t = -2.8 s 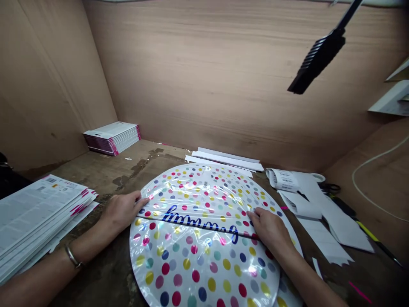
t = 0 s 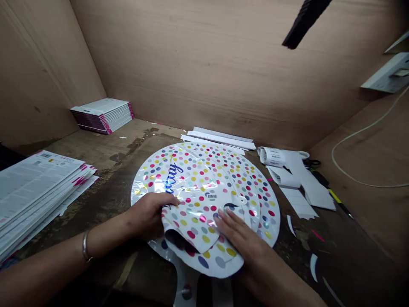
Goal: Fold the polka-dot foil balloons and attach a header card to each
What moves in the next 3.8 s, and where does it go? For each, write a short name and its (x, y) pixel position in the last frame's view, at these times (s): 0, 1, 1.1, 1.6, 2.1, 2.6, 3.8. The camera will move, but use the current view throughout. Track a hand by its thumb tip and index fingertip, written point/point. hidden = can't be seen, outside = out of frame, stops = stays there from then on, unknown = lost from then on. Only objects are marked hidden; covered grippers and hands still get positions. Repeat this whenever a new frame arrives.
polka-dot foil balloon: (199, 217) (186, 204) (189, 199) (188, 181) (187, 186) (185, 186) (188, 188)
right hand: (231, 259)/(215, 221) (221, 193)/(221, 203) (219, 190)/(221, 200) (218, 184)/(222, 197) (217, 188)/(219, 194) (214, 185)/(215, 191) (207, 194)/(204, 180)

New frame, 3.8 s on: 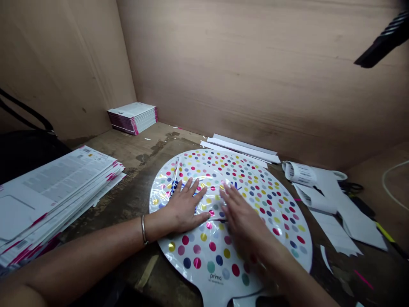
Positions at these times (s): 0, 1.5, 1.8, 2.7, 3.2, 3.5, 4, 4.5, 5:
polka-dot foil balloon: (208, 198) (222, 186) (230, 183) (219, 210) (218, 211) (218, 214) (216, 208) (213, 207) (212, 209)
right hand: (229, 207)/(226, 191) (243, 170)/(240, 165) (265, 207)/(258, 202) (268, 225)/(259, 223) (269, 233)/(259, 230) (249, 257)/(241, 224) (239, 229)/(232, 233) (237, 213)/(239, 224) (236, 212)/(239, 221)

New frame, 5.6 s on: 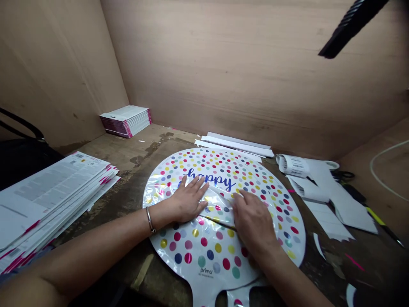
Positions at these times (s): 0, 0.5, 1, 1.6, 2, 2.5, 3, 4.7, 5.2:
polka-dot foil balloon: (216, 206) (218, 206) (222, 208) (207, 226) (207, 200) (207, 198) (210, 199) hidden hidden
white printed header card sleeve: (46, 189) (46, 189) (46, 189) (46, 189) (46, 189) (46, 189) (46, 189) outside (115, 217)
left hand: (207, 203)/(209, 185) (206, 202)/(207, 185) (207, 211)/(212, 191) (186, 222)/(197, 222) (188, 208)/(186, 212) (192, 205)/(198, 203) (204, 222)/(212, 205) (19, 226)/(34, 214) unknown
right hand: (227, 207)/(224, 201) (233, 195)/(232, 187) (219, 193)/(221, 199) (220, 239)/(206, 222) (220, 210)/(218, 216) (218, 201)/(223, 203) (220, 218)/(210, 198) unknown

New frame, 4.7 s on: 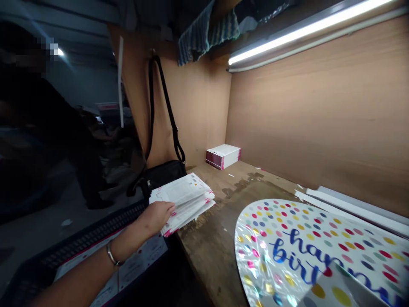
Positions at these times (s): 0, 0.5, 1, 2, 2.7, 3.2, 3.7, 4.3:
white printed header card sleeve: (180, 194) (234, 245) outside outside outside outside outside outside

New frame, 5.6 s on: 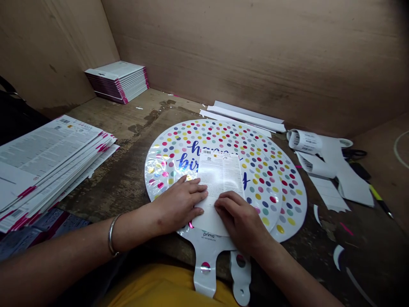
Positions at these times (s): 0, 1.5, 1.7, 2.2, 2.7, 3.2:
white printed header card sleeve: (219, 189) (220, 191) (220, 191) (221, 189) (223, 183) (225, 184)
left hand: (201, 210)/(209, 196) (196, 207)/(207, 194) (194, 206)/(205, 192) (204, 228)/(211, 213) (206, 203)/(203, 205) (203, 200)/(204, 172)
right hand: (219, 208)/(211, 208) (243, 225)/(237, 227) (291, 258)/(281, 246) (225, 231)/(221, 211) (230, 210)/(230, 215) (231, 198)/(243, 204)

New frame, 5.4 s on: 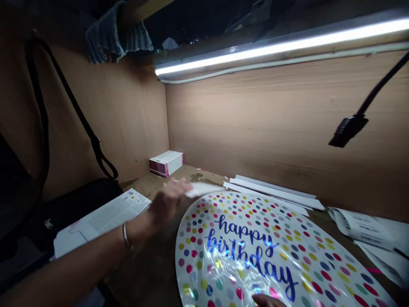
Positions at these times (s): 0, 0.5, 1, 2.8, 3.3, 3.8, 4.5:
white printed header card sleeve: (198, 189) (179, 169) (169, 158) stops
polka-dot foil balloon: (246, 252) (246, 252) (246, 261) (244, 248) (296, 194) (360, 165) (247, 261)

